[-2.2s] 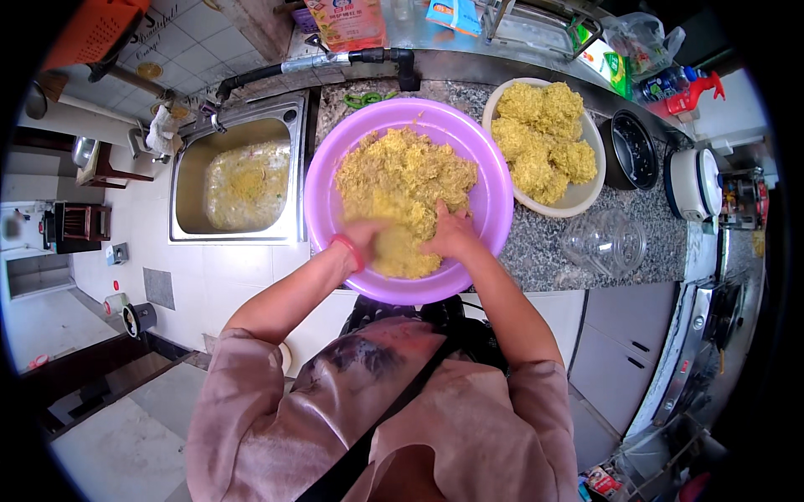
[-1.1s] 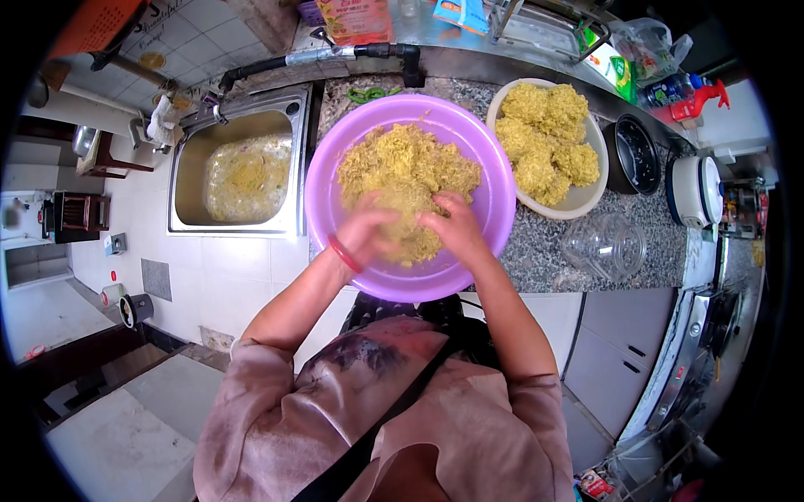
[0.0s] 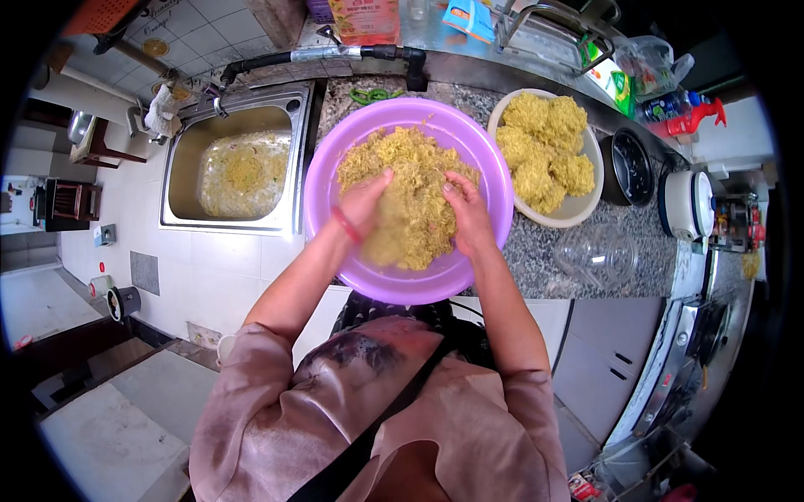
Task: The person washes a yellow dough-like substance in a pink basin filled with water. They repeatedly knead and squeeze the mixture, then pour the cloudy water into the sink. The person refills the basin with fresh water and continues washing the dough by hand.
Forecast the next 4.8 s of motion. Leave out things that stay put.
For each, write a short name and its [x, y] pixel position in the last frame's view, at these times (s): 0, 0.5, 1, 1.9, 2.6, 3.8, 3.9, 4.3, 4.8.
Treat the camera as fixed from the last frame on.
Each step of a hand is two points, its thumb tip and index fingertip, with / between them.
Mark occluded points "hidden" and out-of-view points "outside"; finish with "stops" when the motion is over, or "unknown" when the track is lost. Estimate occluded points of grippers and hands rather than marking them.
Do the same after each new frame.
left hand: [388, 171]/[398, 178] [400, 196]/[402, 180] [369, 200]/[380, 208] [393, 215]/[392, 184] [402, 200]/[403, 177] [358, 168]/[357, 169] [359, 159]/[362, 164] [381, 164]/[392, 169] [382, 203]/[388, 162]
right hand: [442, 189]/[443, 177] [441, 200]/[449, 177] [435, 219]/[457, 224] [431, 229]/[436, 191] [418, 201]/[427, 178] [442, 157]/[457, 151] [433, 147]/[448, 145] [423, 162]/[418, 163] [454, 189]/[436, 173]

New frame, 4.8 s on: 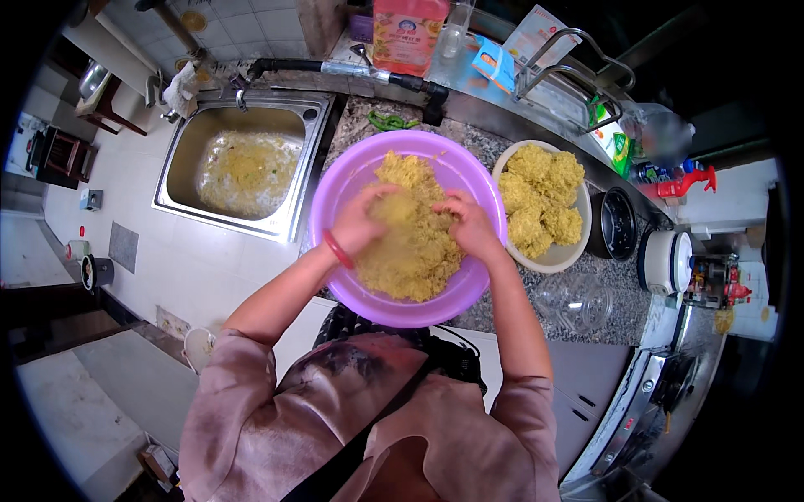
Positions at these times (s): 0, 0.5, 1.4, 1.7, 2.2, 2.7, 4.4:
left hand: [385, 227]/[397, 190] [379, 159]/[383, 163] [388, 244]/[385, 217] [390, 219]/[388, 210] [405, 184]/[390, 186] [427, 204]/[433, 188] [408, 199]/[417, 182]
right hand: [453, 225]/[438, 207] [404, 166]/[406, 163] [431, 252]/[434, 230] [445, 238]/[452, 224] [444, 217]/[462, 215] [434, 228]/[449, 209] [432, 217]/[435, 190]

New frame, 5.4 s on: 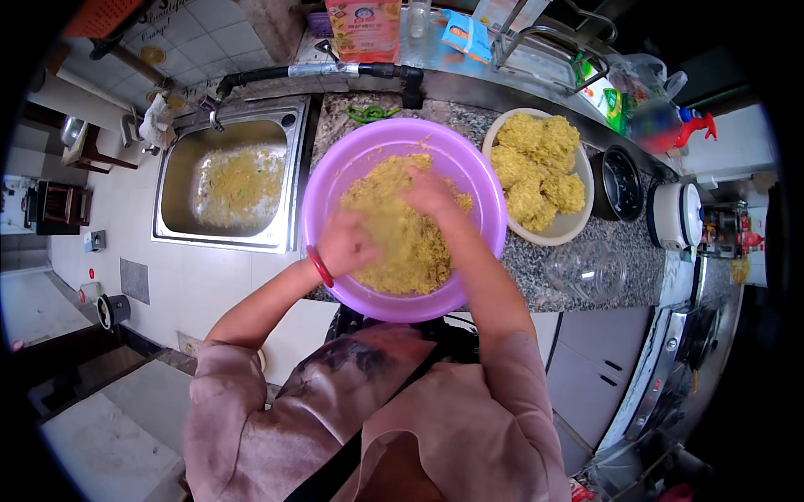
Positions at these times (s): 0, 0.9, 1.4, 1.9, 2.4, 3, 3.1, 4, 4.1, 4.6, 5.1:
left hand: [376, 253]/[364, 248] [393, 197]/[412, 181] [396, 181]/[397, 170] [381, 206]/[389, 170] [399, 217]/[405, 187] [392, 209]/[397, 186] [397, 208]/[400, 186] [369, 258]/[369, 236] [369, 242]/[369, 226] [382, 226]/[381, 242] [378, 238]/[378, 252]
right hand: [406, 191]/[407, 178] [457, 223]/[447, 204] [439, 187]/[444, 180] [427, 212]/[430, 190] [425, 219]/[422, 205] [421, 215]/[426, 202] [414, 217]/[419, 199] [427, 223]/[422, 209] [434, 217]/[428, 201] [401, 236]/[401, 223] [404, 244]/[404, 231]

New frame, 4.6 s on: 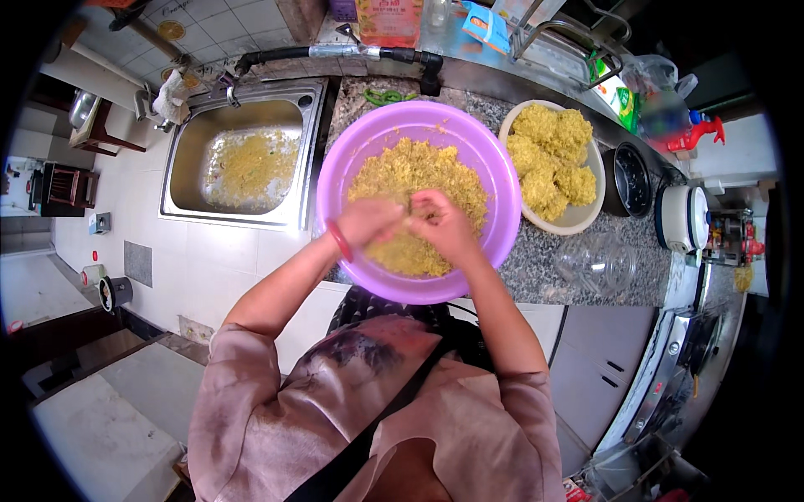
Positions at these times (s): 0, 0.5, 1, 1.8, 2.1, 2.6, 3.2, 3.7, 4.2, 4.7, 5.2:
left hand: [398, 205]/[395, 222] [393, 216]/[392, 231] [386, 210]/[388, 231] [393, 231]/[387, 183] [403, 187]/[393, 164] [411, 184]/[411, 183] [424, 201]/[424, 183] [419, 199]/[422, 186] [410, 198]/[413, 182] [404, 202]/[411, 186] [398, 200]/[405, 183]
right hand: [416, 215]/[416, 202] [418, 224]/[418, 212] [418, 217]/[417, 202] [447, 160]/[446, 156] [447, 160]/[447, 158] [450, 189]/[451, 185] [448, 202]/[446, 179] [437, 212]/[433, 187] [435, 195]/[434, 186] [429, 202]/[430, 188] [421, 206]/[424, 199]

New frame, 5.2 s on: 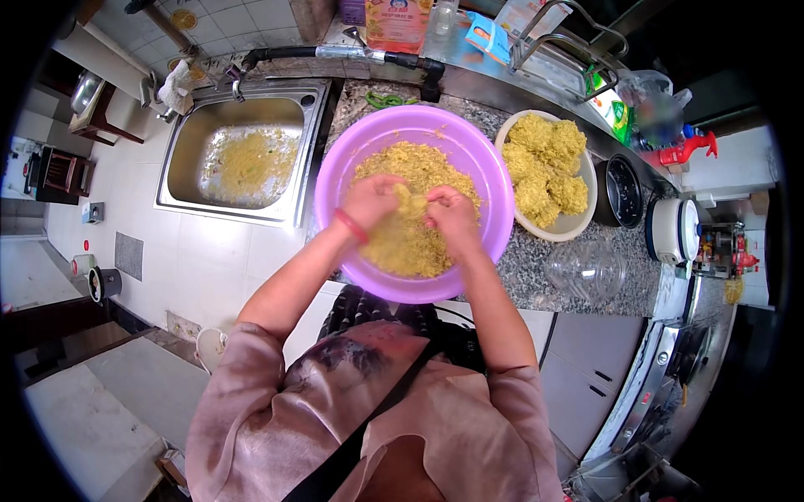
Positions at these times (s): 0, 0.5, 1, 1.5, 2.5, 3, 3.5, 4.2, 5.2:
yellow dough-like mass: [412, 208] [411, 207] [411, 207] [413, 203] [410, 200] [412, 200] [412, 196] [417, 196] [414, 189]
left hand: [395, 201]/[403, 185] [377, 207]/[373, 184] [393, 187]/[377, 179] [392, 175]/[409, 186] [388, 193]/[404, 207] [384, 191]/[404, 198] [400, 194]/[386, 168] [406, 180]/[395, 151] [396, 211]/[396, 195]
right hand: [418, 207]/[421, 201] [448, 212]/[457, 208] [445, 187]/[460, 198] [456, 184]/[442, 187] [444, 198]/[434, 209] [454, 189]/[442, 180] [446, 174]/[461, 165] [452, 222]/[454, 186] [446, 212]/[445, 203]

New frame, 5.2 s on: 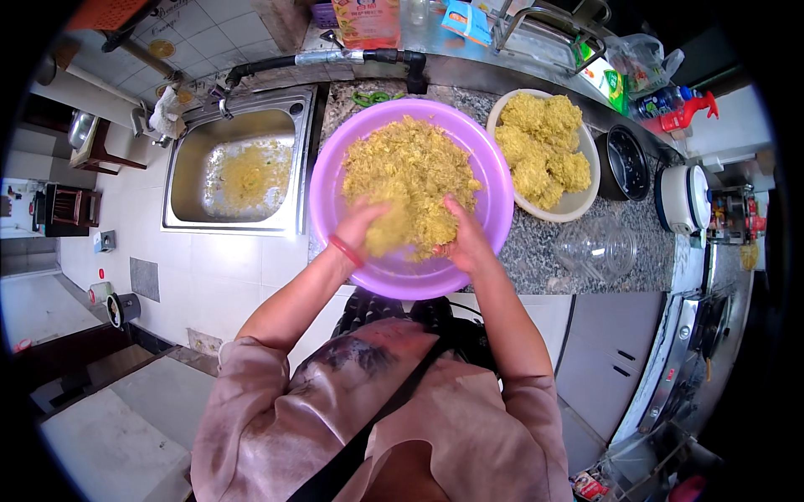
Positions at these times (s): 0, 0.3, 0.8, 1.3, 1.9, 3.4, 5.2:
left hand: [390, 208]/[390, 192] [402, 199]/[398, 179] [389, 167]/[397, 163] [392, 167]/[389, 143] [381, 209]/[385, 174] [396, 210]/[396, 192] [405, 200]/[403, 186]
right hand: [441, 203]/[442, 194] [419, 222]/[436, 184] [408, 207]/[419, 177] [438, 162]/[448, 141] [431, 223]/[438, 197] [427, 215]/[426, 195] [432, 184]/[443, 174]

